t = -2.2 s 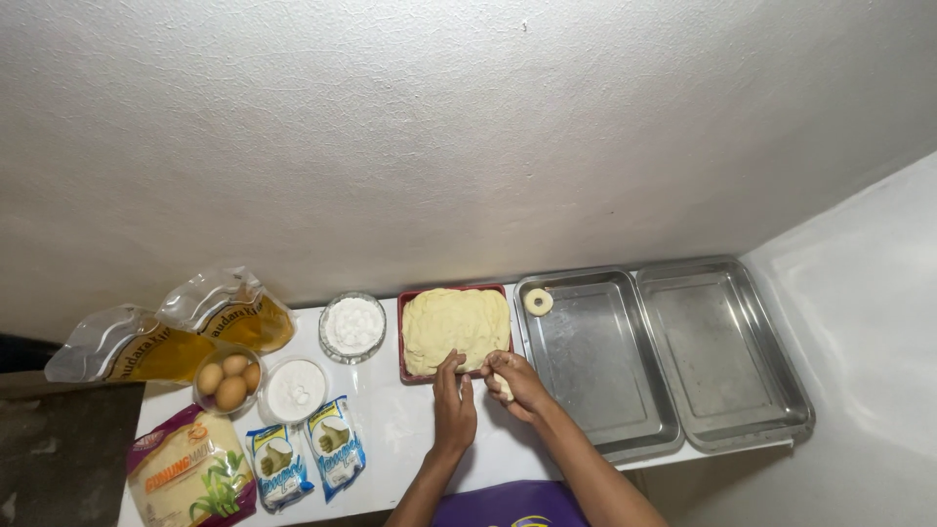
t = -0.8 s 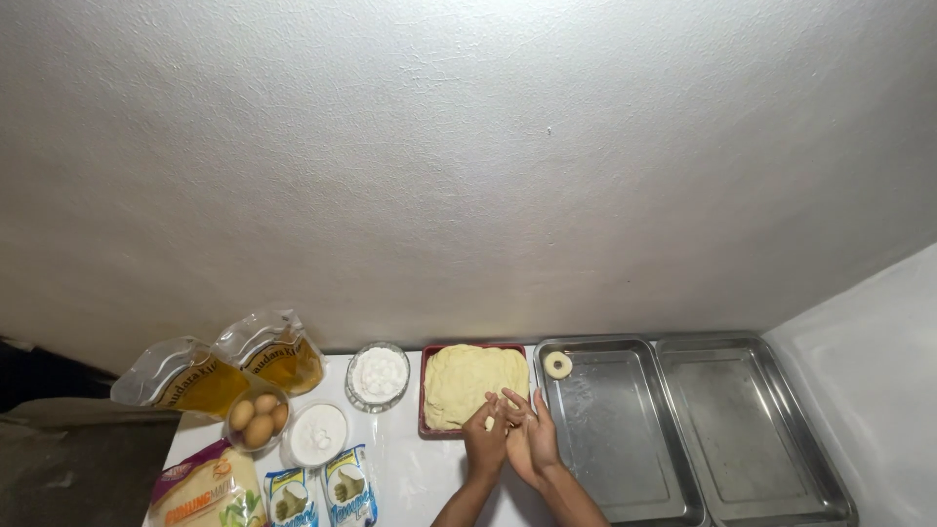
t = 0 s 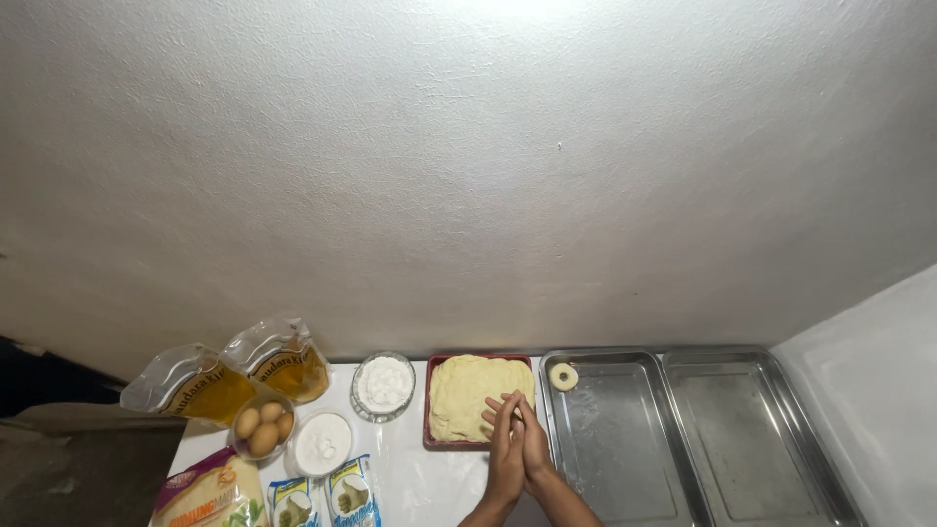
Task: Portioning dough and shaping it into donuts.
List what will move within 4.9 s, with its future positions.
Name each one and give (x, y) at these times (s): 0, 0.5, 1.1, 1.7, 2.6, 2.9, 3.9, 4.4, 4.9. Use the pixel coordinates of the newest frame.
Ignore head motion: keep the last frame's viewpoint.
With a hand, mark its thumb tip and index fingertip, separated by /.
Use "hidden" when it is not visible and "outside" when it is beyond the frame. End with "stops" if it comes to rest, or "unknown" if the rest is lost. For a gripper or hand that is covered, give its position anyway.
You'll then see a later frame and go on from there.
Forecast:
small piece of dough: hidden hidden hidden hidden (485, 476) (484, 476) (482, 476) (486, 460) (491, 445)
left hand: (518, 421)/(519, 396) (500, 415)/(499, 385) (482, 399)/(485, 369) (494, 426)/(503, 404) (455, 406)/(467, 377) (483, 428)/(504, 408) (480, 443)/(471, 397) (438, 407)/(467, 380) (434, 413)/(468, 383)
right hand: (525, 399)/(501, 396) (513, 389)/(502, 366) (520, 389)/(518, 361) (500, 394)/(507, 359) (488, 463)/(472, 411) (494, 409)/(502, 366) (481, 469)/(471, 409) (476, 481)/(461, 422) (485, 436)/(493, 396)

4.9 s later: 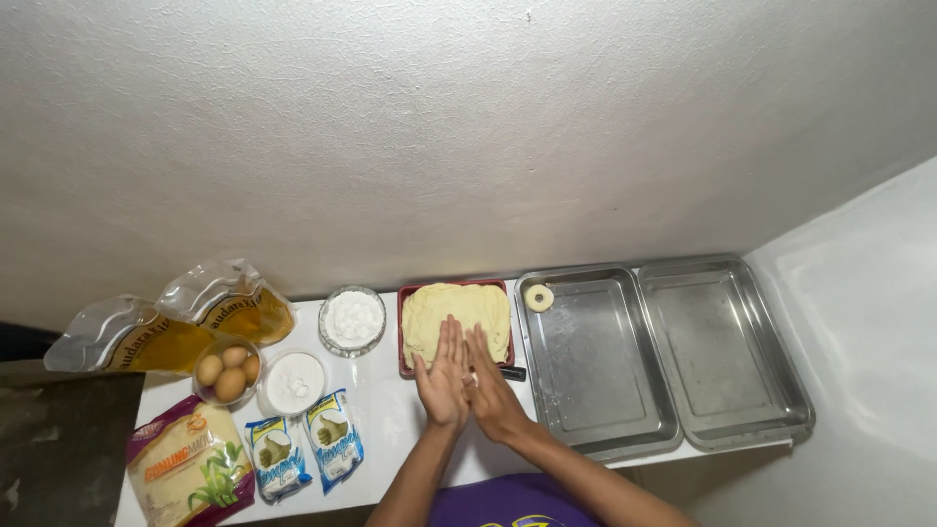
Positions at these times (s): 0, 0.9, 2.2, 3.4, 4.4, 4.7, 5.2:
small piece of dough: (473, 379) (473, 383) hidden (469, 373) (469, 385) (473, 393) (455, 400)
left hand: (413, 352)/(448, 319) (462, 362)/(473, 341) (472, 368)/(491, 347) (470, 367)/(490, 351) (418, 342)/(440, 313) (463, 372)/(473, 343) (423, 353)/(434, 326)
right hand: (466, 372)/(474, 332) (463, 375)/(467, 320) (479, 347)/(483, 293) (454, 372)/(461, 318) (465, 402)/(473, 350) (462, 389)/(460, 329) (448, 409)/(446, 361)

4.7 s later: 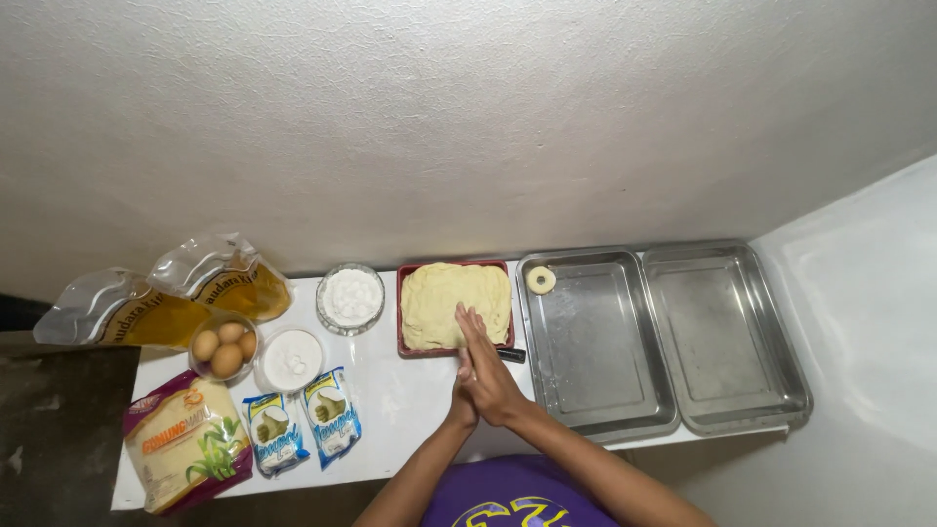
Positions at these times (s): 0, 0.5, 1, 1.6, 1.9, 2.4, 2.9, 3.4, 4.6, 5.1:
small piece of dough: (473, 375) (454, 382) (473, 368) (462, 376) (457, 379) (475, 360) hidden hidden hidden (458, 364)
left hand: (462, 354)/(473, 325) (422, 335)/(433, 307) (441, 336)/(458, 311) (458, 345)/(483, 327) (428, 331)/(445, 306) (435, 338)/(459, 315) (459, 355)/(483, 341) (457, 355)/(480, 333) (430, 340)/(457, 319) (415, 335)/(444, 313)
right hand: (462, 370)/(461, 310) (447, 390)/(446, 342) (475, 346)/(481, 313) (469, 332)/(482, 290) (445, 394)/(445, 341) (464, 352)/(474, 313) (456, 341)/(469, 297) (436, 385)/(435, 337) (426, 423)/(428, 357) (444, 380)/(459, 324)

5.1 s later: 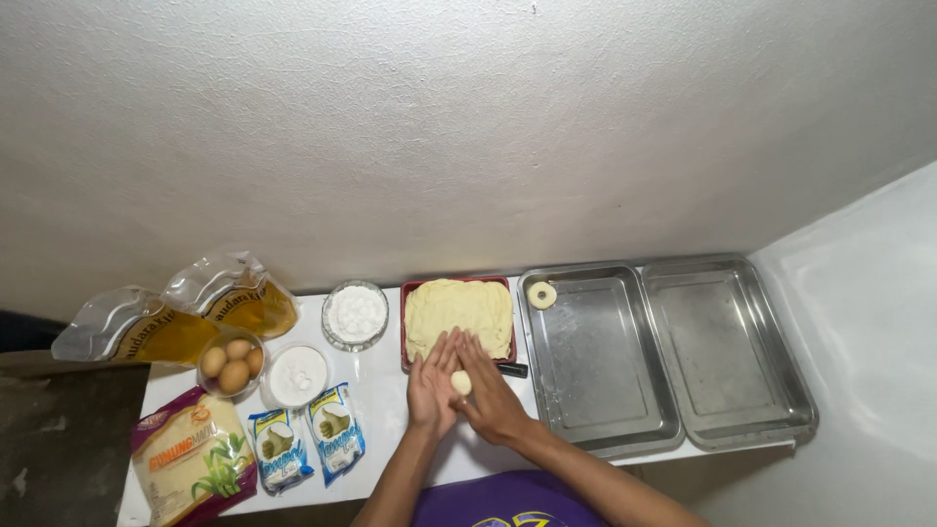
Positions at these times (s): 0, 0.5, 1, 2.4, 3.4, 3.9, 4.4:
left hand: (419, 352)/(447, 330) (464, 374)/(485, 361) (468, 370)/(494, 355) (468, 373)/(495, 360) (423, 354)/(443, 329) (442, 354)/(465, 332) (453, 366)/(477, 344)
right hand: (447, 397)/(463, 342) (457, 359)/(475, 310) (442, 391)/(450, 337) (447, 379)/(452, 329) (438, 426)/(449, 363) (456, 379)/(469, 329) (458, 358)/(475, 311)

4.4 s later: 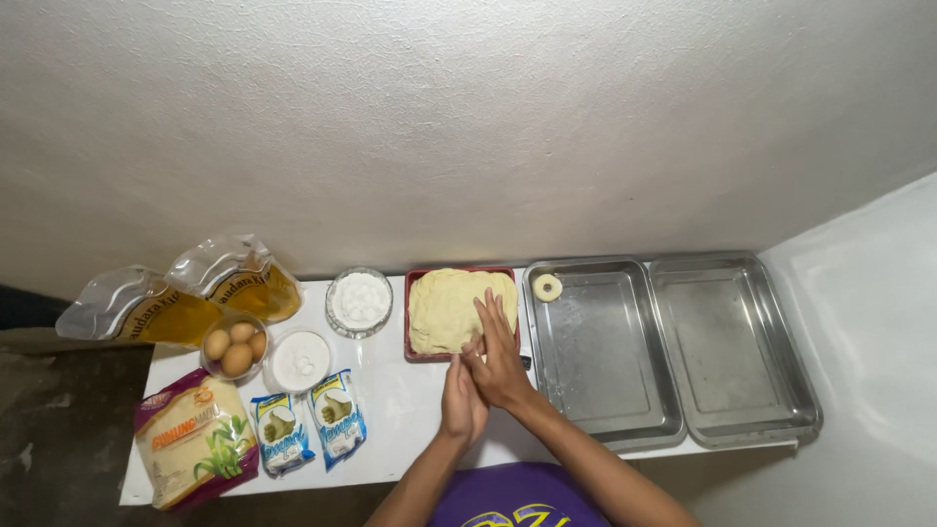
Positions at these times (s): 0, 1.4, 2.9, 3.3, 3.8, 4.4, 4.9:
small piece of dough: hidden (479, 370) (469, 386) (484, 368) (500, 375) (495, 377) (490, 378)
left hand: (454, 354)/(479, 332) (440, 348)/(465, 324) (466, 354)/(463, 323) (448, 345)/(467, 313) (489, 369)/(497, 342) (488, 370)/(498, 350) (484, 358)/(496, 329)
right hand: (460, 345)/(478, 299) (461, 369)/(481, 318) (465, 398)/(457, 340) (488, 358)/(490, 315) (507, 326)/(514, 287) (502, 332)/(511, 285) (488, 381)/(483, 313)

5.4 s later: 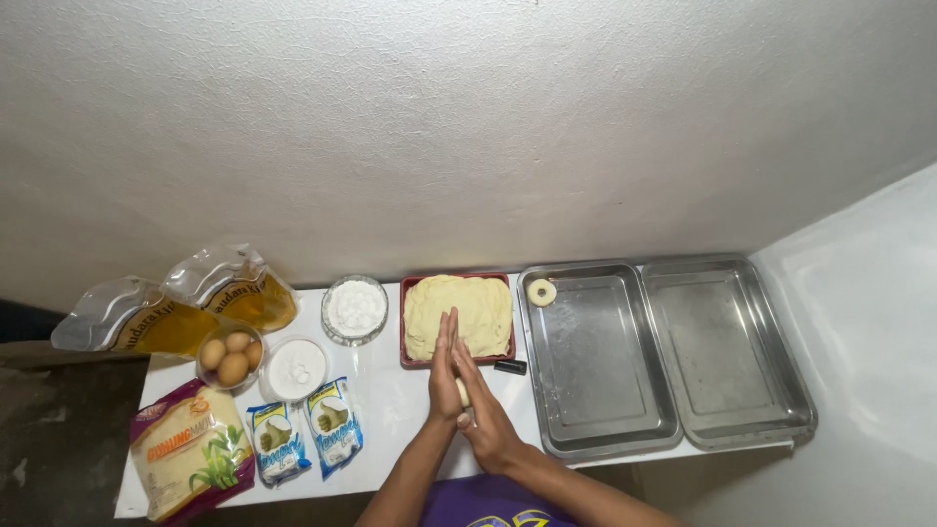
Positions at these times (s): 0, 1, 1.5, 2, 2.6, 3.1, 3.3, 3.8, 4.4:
small piece of dough: (463, 392) (478, 382) (466, 397) (451, 400) (452, 393) (474, 391) (459, 388) (443, 383) (436, 380)
left hand: (439, 340)/(447, 312) (462, 371)/(482, 345) (471, 379)/(470, 340) (430, 341)/(446, 313) (417, 343)/(440, 313) (463, 366)/(480, 356) (451, 364)/(464, 361) (433, 355)/(447, 364) (428, 355)/(438, 363)
right hand: (464, 417)/(458, 349) (474, 343)/(486, 297) (454, 398)/(449, 330) (435, 415)/(441, 352) (440, 409)/(449, 353) (478, 344)/(460, 339) (473, 355)/(469, 349) (482, 349)/(480, 370) (484, 346)/(485, 368)

